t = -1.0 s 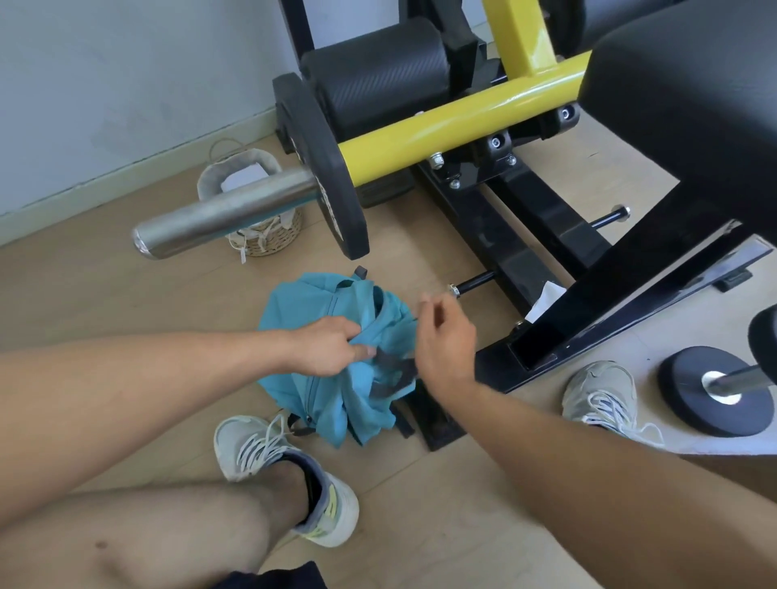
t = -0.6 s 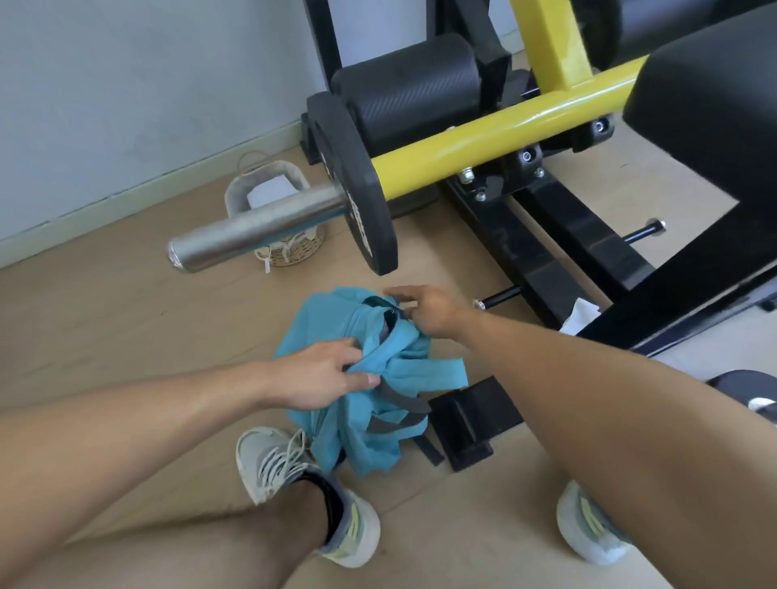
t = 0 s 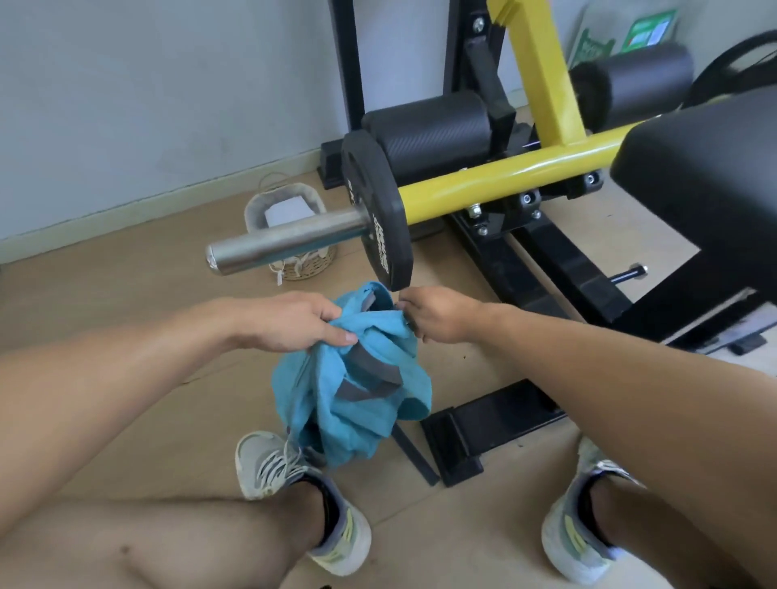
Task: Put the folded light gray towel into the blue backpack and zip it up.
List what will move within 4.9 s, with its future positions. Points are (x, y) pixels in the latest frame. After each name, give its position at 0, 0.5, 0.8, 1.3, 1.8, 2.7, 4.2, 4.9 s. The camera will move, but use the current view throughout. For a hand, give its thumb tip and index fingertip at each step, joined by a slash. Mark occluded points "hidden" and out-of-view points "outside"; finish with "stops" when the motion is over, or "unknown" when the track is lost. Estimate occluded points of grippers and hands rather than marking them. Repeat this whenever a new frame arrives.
blue backpack: (352, 374) (424, 404) (559, 371) (557, 360) (543, 372) (448, 323) (367, 303) (316, 376)
left hand: (359, 342)/(334, 356) (433, 325)/(385, 320) (681, 249)/(575, 302) (551, 198)/(494, 180) (617, 114)/(493, 181) (443, 157)/(356, 204) (333, 84)/(324, 124) (248, 379)/(272, 344)
right hand: (401, 303)/(410, 322) (422, 188)/(433, 219) (487, 132)/(490, 167) (498, 115)/(535, 155) (596, 69)/(607, 122) (591, 66)/(585, 109) (458, 197)/(454, 213) (334, 290)/(317, 298)

